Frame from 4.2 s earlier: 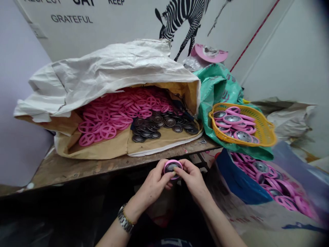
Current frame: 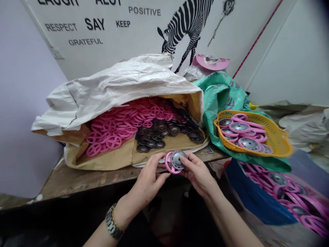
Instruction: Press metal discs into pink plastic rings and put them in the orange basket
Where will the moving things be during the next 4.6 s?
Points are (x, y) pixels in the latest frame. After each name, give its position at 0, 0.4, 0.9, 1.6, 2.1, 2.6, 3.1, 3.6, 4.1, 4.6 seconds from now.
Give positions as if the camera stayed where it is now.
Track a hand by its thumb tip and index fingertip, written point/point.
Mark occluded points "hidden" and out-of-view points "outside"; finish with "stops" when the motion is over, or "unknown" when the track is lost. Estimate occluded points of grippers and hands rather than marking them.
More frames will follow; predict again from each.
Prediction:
pink plastic ring: (173, 163) (175, 174) (180, 180) (183, 180) (189, 181) (224, 163) (258, 145) stops
metal disc: (178, 160) (176, 173) (180, 181) (183, 180) (190, 180) (224, 162) (259, 144) stops
left hand: (169, 173)/(170, 156) (175, 174)/(175, 172) (179, 181)/(181, 181) (182, 183)/(183, 179) (190, 183)/(188, 175) (187, 191)/(186, 186) (174, 178)/(176, 171) (133, 133)/(133, 129) (133, 132)/(133, 131) (136, 146)/(138, 145)
right hand: (180, 157)/(180, 159) (177, 172)/(177, 165) (182, 179)/(180, 179) (185, 177)/(183, 178) (195, 178)/(192, 174) unknown

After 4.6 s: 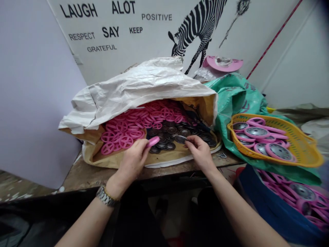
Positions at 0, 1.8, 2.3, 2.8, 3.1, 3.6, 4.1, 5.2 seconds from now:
pink plastic ring: (153, 142) hidden hidden (201, 180) (199, 181) (196, 189) (197, 190) (192, 189)
metal disc: (180, 139) hidden hidden (212, 182) (211, 183) (201, 187) (198, 191) (192, 189)
right hand: (186, 141)/(185, 141) (220, 186)/(221, 187) (220, 185)/(222, 189) (219, 182)/(221, 182) (219, 180)/(218, 182) (207, 184)/(209, 185) (202, 188)/(199, 182) (200, 190)/(196, 188)

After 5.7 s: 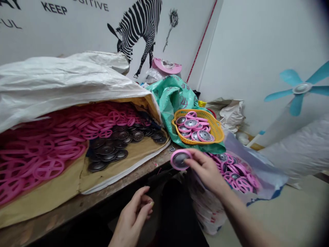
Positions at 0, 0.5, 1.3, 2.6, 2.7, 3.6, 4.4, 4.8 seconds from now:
pink plastic ring: (180, 160) (210, 133) stops
metal disc: (180, 159) (210, 132) stops
pink plastic ring: hidden hidden hidden hidden hidden (116, 205) (125, 215) (131, 214)
metal disc: hidden hidden hidden (137, 193) (136, 196) (132, 199) (137, 208) (138, 205)
left hand: (148, 200)/(149, 189) (151, 206)/(155, 200) (95, 159)/(103, 153) (41, 175)/(44, 163) (40, 176)/(43, 168) (118, 202)/(124, 197) (118, 221)/(131, 213) (136, 230)/(136, 197)
right hand: (186, 160)/(180, 154) (216, 124)/(214, 123) (145, 201)/(135, 204) (140, 194)/(140, 191) (140, 196)/(139, 196) (136, 195)/(135, 186) (139, 201)/(141, 200) (141, 198)/(145, 195)

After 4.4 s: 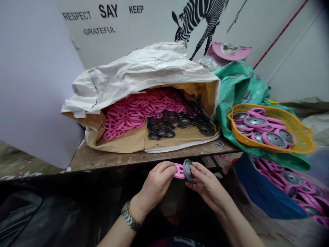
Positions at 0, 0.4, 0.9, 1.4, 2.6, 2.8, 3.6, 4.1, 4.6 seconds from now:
pink plastic ring: (178, 171) (182, 173) (183, 174) (188, 182) (214, 158) (253, 122) stops
metal disc: (189, 170) (189, 170) (183, 177) (189, 186) (215, 157) (253, 121) (254, 118) stops
left hand: (172, 173)/(181, 172) (185, 185)/(184, 165) (184, 178)/(186, 174) (189, 184)/(191, 186) (199, 174)/(195, 158) (197, 172)/(200, 164) (157, 128)/(159, 125) (158, 117)/(156, 116) (160, 120)/(158, 119)
right hand: (190, 166)/(189, 168) (191, 166)/(191, 167) (185, 176)/(184, 172) (191, 183)/(189, 186) (221, 157)/(215, 152) (259, 119)/(258, 115) (213, 144)/(207, 141) (198, 167)/(193, 165) (193, 169)/(187, 168)

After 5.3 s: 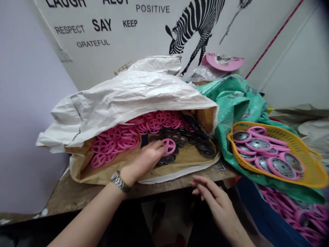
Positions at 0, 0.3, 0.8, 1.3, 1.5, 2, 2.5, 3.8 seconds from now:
pink plastic ring: (168, 146) (178, 176) (159, 180) (154, 179) (154, 178) (154, 178) (163, 180) (175, 189)
metal disc: hidden hidden hidden (168, 158) (168, 158) (173, 152) (171, 178) (176, 189)
left hand: (164, 153)/(167, 154) (173, 186)/(179, 180) (161, 181)/(161, 178) (155, 178)/(155, 176) (156, 179)/(155, 176) (156, 177)/(155, 174) (166, 181)/(165, 175) (177, 193)/(179, 183)
right hand: (198, 186)/(191, 179) (184, 172)/(180, 170) (172, 167)/(169, 166) (166, 165)/(167, 156) (166, 162)/(167, 156) (176, 155)/(173, 154) (175, 173)/(179, 178) (180, 183)/(176, 186)

